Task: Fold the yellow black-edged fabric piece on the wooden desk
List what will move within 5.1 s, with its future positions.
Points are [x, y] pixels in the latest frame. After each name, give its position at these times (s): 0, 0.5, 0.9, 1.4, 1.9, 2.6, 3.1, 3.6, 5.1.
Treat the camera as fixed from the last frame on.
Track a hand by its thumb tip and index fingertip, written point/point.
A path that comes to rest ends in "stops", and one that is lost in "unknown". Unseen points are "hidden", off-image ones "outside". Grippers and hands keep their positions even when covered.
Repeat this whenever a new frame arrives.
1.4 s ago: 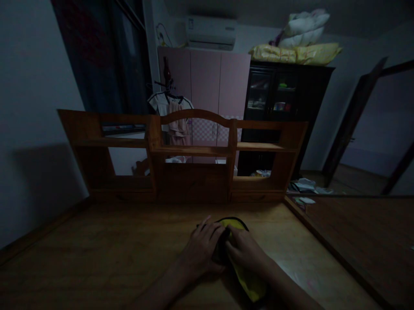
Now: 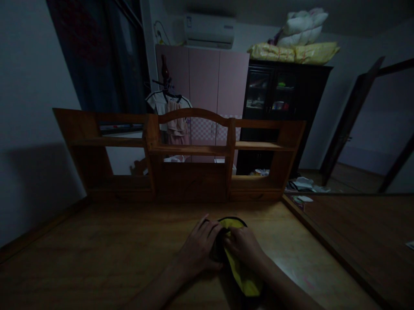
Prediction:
right hand: [227, 239]/[227, 238] [226, 243]/[220, 231] [227, 239]/[225, 234] [226, 242]/[224, 236] unknown

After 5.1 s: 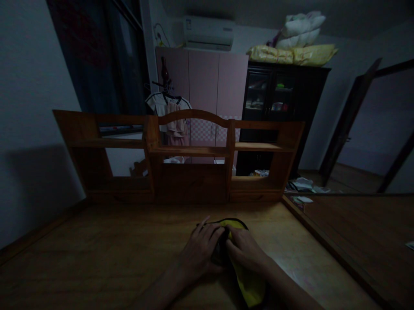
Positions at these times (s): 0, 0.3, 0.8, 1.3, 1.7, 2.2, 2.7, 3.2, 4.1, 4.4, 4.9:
yellow cloth with black edging: [245, 273] [244, 272] [243, 272] [241, 270] [239, 265] [237, 271] [239, 270] [238, 268] [238, 267] [237, 264] [239, 272]
small black device: [219, 249] [219, 249] [220, 248] [219, 248] [217, 241] [216, 238] [219, 237] [219, 241] [220, 242] [219, 241] [219, 230]
left hand: [225, 269]/[227, 231] [224, 268]/[227, 231] [224, 267]/[226, 230] [223, 267]/[226, 230] [222, 255]/[221, 224] [216, 243]/[229, 235] [219, 245]/[230, 229] [221, 252]/[229, 226] [219, 246]/[229, 228] [215, 242]/[225, 225] [214, 242]/[229, 233]

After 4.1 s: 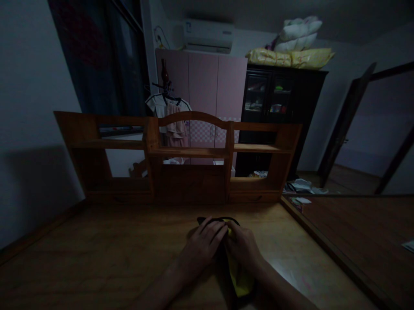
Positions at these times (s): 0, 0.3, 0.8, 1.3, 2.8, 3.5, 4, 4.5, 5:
small black device: [219, 242] [218, 241] [219, 230] [220, 234] [219, 246] [218, 247] stops
left hand: [218, 246]/[228, 228] [215, 242]/[224, 225] [213, 242]/[227, 233] [214, 243]/[224, 223] [220, 251]/[226, 230] [226, 261]/[226, 230] [221, 265]/[225, 230] stops

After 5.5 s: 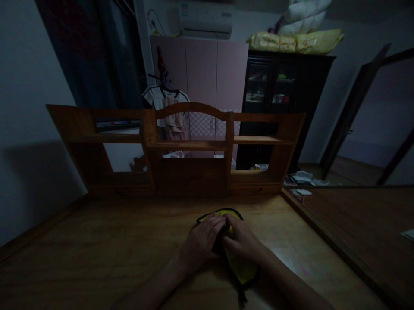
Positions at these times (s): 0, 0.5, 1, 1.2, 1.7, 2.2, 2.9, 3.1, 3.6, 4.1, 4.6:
left hand: [227, 253]/[226, 222] [227, 249]/[223, 218] [227, 249]/[221, 216] [227, 247]/[222, 217] [226, 246]/[221, 216] [223, 244]/[223, 217] [219, 247]/[224, 217] [220, 248]/[224, 217] [221, 249]/[227, 218] [222, 250]/[227, 220] [219, 246]/[222, 216]
right hand: [225, 237]/[220, 225] [225, 234]/[219, 216] [225, 228]/[220, 207] [225, 226]/[220, 207] [225, 226]/[219, 209] [226, 227]/[219, 209] [226, 227]/[220, 208] [226, 227]/[222, 206] [226, 227]/[221, 206] stops

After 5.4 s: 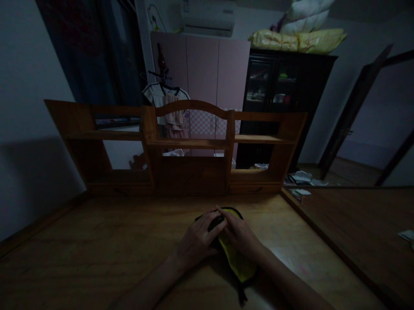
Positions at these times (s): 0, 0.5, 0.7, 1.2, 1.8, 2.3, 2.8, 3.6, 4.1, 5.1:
small black device: [215, 236] [215, 235] [215, 235] [215, 231] [218, 232] [218, 232] [219, 233] [219, 234] [217, 233] [214, 226]
left hand: [218, 246]/[228, 221] [219, 245]/[228, 222] [220, 244]/[226, 216] [219, 243]/[219, 211] [224, 246]/[222, 215] [223, 247]/[223, 216] [223, 247]/[224, 218] [223, 246]/[224, 218] [222, 246]/[223, 216] [220, 241]/[217, 211]
right hand: [224, 226]/[219, 207] [224, 227]/[218, 208] [226, 224]/[219, 208] [225, 221]/[220, 220] [224, 219]/[221, 222] [225, 220]/[220, 217] [226, 221]/[219, 218] [231, 226]/[222, 214] [225, 221]/[219, 217] [224, 226]/[218, 219]

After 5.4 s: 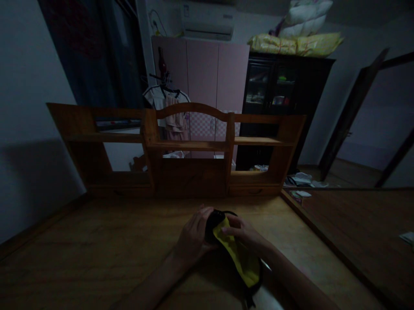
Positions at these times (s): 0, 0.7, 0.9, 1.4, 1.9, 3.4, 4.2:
small black device: [212, 226] [214, 229] [214, 229] [213, 231] [214, 236] stops
left hand: [219, 240]/[214, 211] [221, 245]/[217, 214] [220, 244]/[217, 214] [219, 246]/[217, 214] [225, 252]/[222, 218] [225, 255]/[224, 221] [222, 255]/[221, 219]
right hand: [224, 231]/[218, 219] [223, 221]/[218, 218] [223, 222]/[219, 217] [222, 222]/[217, 221] [222, 221]/[219, 227] [225, 219]/[219, 225] [224, 224]/[219, 223]

